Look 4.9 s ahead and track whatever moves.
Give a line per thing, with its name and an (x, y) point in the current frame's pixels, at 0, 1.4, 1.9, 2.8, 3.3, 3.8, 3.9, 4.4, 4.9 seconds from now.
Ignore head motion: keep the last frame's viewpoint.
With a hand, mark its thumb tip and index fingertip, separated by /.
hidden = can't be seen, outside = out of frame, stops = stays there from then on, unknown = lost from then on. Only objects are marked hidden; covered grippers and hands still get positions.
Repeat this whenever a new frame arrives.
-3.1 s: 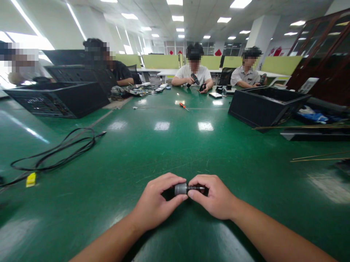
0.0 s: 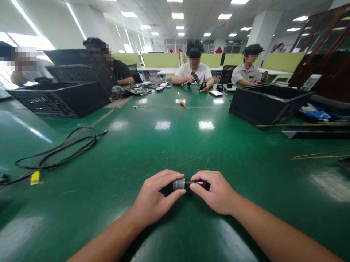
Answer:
grey cylindrical gear head with shaft: (182, 184) (180, 182) (179, 180) (179, 180) stops
small black coil spring: (194, 183) (193, 180) (194, 180) (195, 179) (196, 179) (197, 178) stops
left hand: (183, 189)/(186, 180) (182, 187)/(183, 176) (181, 187)/(182, 176) stops
right hand: (191, 186)/(191, 189) (192, 185)/(191, 185) (193, 185)/(191, 183) (194, 184)/(193, 184) stops

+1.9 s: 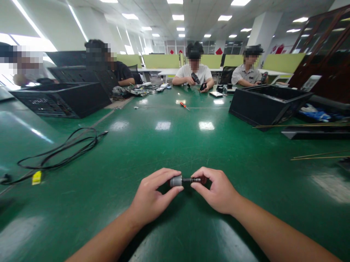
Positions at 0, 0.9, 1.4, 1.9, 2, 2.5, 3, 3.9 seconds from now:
small black coil spring: (194, 180) (195, 179) (196, 179) (197, 178) (197, 178) (198, 178) (199, 177) (202, 177)

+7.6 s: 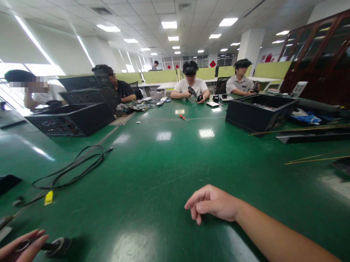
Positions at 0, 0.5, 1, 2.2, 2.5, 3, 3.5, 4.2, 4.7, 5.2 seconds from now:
right hand: (195, 212)/(186, 211) (194, 215)/(186, 212) (198, 203)/(190, 188) (198, 202)/(193, 192) (195, 203)/(192, 196) (193, 198)/(192, 199) stops

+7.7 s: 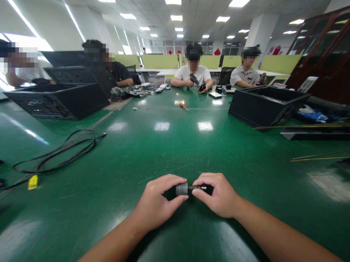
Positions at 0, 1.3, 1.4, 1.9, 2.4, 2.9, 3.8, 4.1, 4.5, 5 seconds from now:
grey cylindrical gear head with shaft: (185, 189) (184, 188) (184, 188) (183, 187) (183, 187) (183, 186) (181, 185) stops
left hand: (185, 195)/(188, 185) (185, 194)/(187, 183) (185, 194)/(187, 183) (184, 193)/(186, 182) (184, 192)/(186, 182) (184, 192)/(186, 181) (182, 191)/(184, 180) stops

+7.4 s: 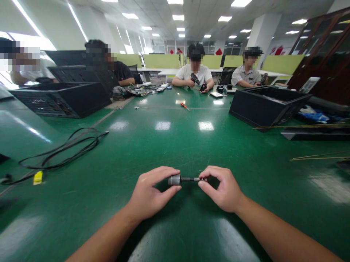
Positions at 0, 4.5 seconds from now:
right hand: (200, 183)/(199, 183) (200, 181)/(194, 172)

